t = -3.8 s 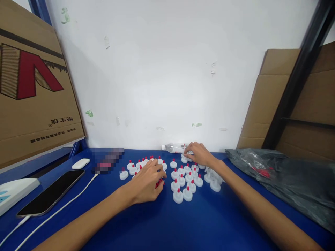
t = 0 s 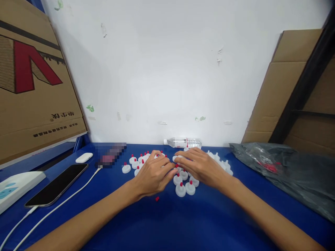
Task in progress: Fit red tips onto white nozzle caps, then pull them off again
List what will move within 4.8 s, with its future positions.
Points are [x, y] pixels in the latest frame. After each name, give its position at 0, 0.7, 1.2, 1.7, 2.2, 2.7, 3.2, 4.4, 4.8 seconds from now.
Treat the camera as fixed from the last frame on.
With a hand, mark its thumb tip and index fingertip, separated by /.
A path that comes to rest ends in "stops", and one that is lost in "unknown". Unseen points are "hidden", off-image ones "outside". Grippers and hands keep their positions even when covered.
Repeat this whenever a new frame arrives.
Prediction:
white nozzle cap: [178, 162] [194, 152] [193, 153] hidden hidden hidden hidden hidden hidden
small red tip: [175, 166] [195, 149] [194, 149] hidden hidden hidden hidden hidden hidden
white nozzle cap: hidden hidden hidden hidden hidden [200, 154] [200, 155] [180, 163] [181, 165]
small red tip: [157, 199] hidden hidden hidden hidden hidden [176, 176] [170, 163] [171, 164]
left hand: [175, 169]/[172, 171] [174, 197]/[160, 201] [179, 186]/[163, 190] [181, 184]/[165, 188] [184, 192]/[167, 192] [180, 183]/[165, 185] [176, 178]/[168, 187] [168, 165]/[170, 162] [170, 166]/[172, 162]
right hand: [183, 163]/[175, 162] [196, 151]/[194, 152] [196, 149]/[192, 149] [193, 155]/[190, 152] [194, 150]/[194, 145] [198, 147]/[194, 146] [199, 155]/[197, 156] [181, 169]/[181, 162] [180, 171]/[179, 164]

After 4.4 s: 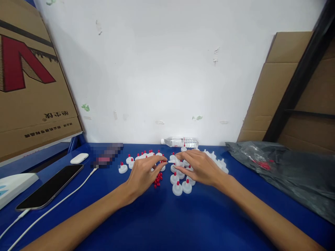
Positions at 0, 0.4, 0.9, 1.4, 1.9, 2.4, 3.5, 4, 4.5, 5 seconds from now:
white nozzle cap: [177, 162] [177, 164] [174, 166] [181, 153] hidden hidden hidden hidden hidden hidden
small red tip: [166, 162] [168, 163] [166, 165] [177, 151] hidden hidden hidden hidden hidden hidden
white nozzle cap: hidden [196, 150] [196, 150] [196, 150] [196, 150] [196, 150] [197, 151] [186, 150] [175, 160] [174, 161]
left hand: [165, 164]/[167, 162] [167, 166]/[169, 161] [165, 165]/[162, 175] [165, 164]/[165, 164] [164, 172]/[162, 174] [164, 175]/[160, 177] [164, 173]/[164, 175] [165, 164]/[168, 163] [164, 163]/[167, 159] [165, 164]/[169, 160]
right hand: [177, 168]/[178, 162] [177, 170]/[176, 163] [174, 174]/[173, 168] [182, 157]/[176, 152] [196, 148]/[196, 147] [195, 149]/[196, 151] [195, 149]/[195, 154] [187, 154]/[183, 149] [180, 167]/[170, 159] [181, 167]/[172, 166]

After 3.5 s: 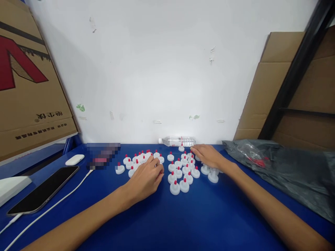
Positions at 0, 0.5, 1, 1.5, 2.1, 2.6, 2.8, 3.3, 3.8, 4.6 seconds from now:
white nozzle cap: [194, 150] [183, 149] [172, 160] [171, 161] [170, 162] [178, 154] stops
small red tip: hidden [164, 161] [163, 160] [163, 161] [163, 163] [176, 149] [177, 152] stops
white nozzle cap: hidden hidden hidden hidden hidden hidden hidden hidden [201, 154] [194, 146]
left hand: [161, 173]/[161, 175] [162, 163]/[165, 163] [161, 162]/[164, 158] [162, 164]/[166, 159] [162, 162]/[162, 171] [162, 172]/[160, 172] [163, 177]/[161, 174] [163, 180]/[160, 180] [162, 179]/[161, 178] [164, 169]/[170, 167]
right hand: [192, 148]/[192, 153] [184, 153]/[180, 148] [177, 166]/[167, 159] [178, 166]/[169, 166] [181, 166]/[170, 171] [178, 158]/[174, 151] [180, 156]/[174, 152] [190, 146]/[187, 146] [197, 155]/[198, 153] [194, 148]/[195, 144]

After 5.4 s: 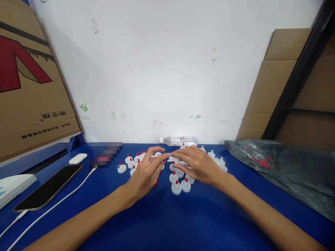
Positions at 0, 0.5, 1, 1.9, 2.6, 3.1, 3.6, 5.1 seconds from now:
white nozzle cap: [175, 160] [175, 161] [175, 161] [182, 149] [196, 151] [194, 149] stops
small red tip: [167, 159] [167, 161] [168, 163] [178, 150] [197, 148] [195, 146] stops
white nozzle cap: hidden hidden hidden hidden hidden [201, 153] [200, 147] [172, 158]
left hand: [161, 162]/[171, 155] [163, 164]/[171, 158] [165, 166]/[172, 161] [163, 164]/[166, 166] [162, 172]/[159, 175] [161, 173]/[159, 178] [162, 172]/[167, 172] [170, 170]/[170, 151]
right hand: [175, 166]/[171, 156] [175, 167]/[170, 157] [177, 165]/[169, 155] [186, 154]/[177, 151] [199, 146]/[198, 145] [197, 153]/[197, 155] [199, 147]/[201, 146] [169, 184]/[166, 153]

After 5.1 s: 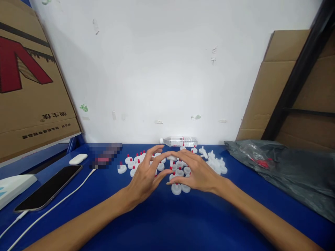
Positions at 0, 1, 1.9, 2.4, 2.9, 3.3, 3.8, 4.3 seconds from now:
white nozzle cap: [172, 158] [171, 170] [174, 165] [202, 137] [196, 149] [201, 159] stops
small red tip: [171, 168] [172, 181] [175, 172] [200, 138] [197, 145] [201, 155] stops
left hand: [170, 170]/[171, 152] [174, 189]/[173, 160] [171, 172]/[172, 153] [165, 177]/[160, 176] [161, 180]/[160, 178] [158, 179]/[159, 180] [159, 180]/[160, 182] [163, 173]/[167, 175]
right hand: [170, 185]/[166, 153] [166, 197]/[163, 175] [173, 171]/[166, 161] [199, 139]/[199, 133] [198, 148]/[198, 146] [197, 154]/[199, 154] [201, 147]/[203, 149] [202, 144]/[202, 142]

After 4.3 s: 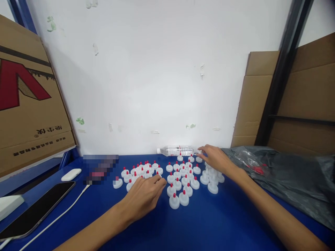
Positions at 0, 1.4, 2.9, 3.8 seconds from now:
white nozzle cap: [199, 151] [169, 177] [198, 159] hidden
small red tip: [165, 182] [161, 177] [196, 156] hidden
left hand: [161, 185]/[164, 188] [159, 178]/[163, 182] [159, 188]/[160, 191] [162, 177]/[165, 171]
right hand: [198, 154]/[199, 151] [169, 185]/[165, 172] [196, 155]/[200, 164] [177, 173]/[171, 163]

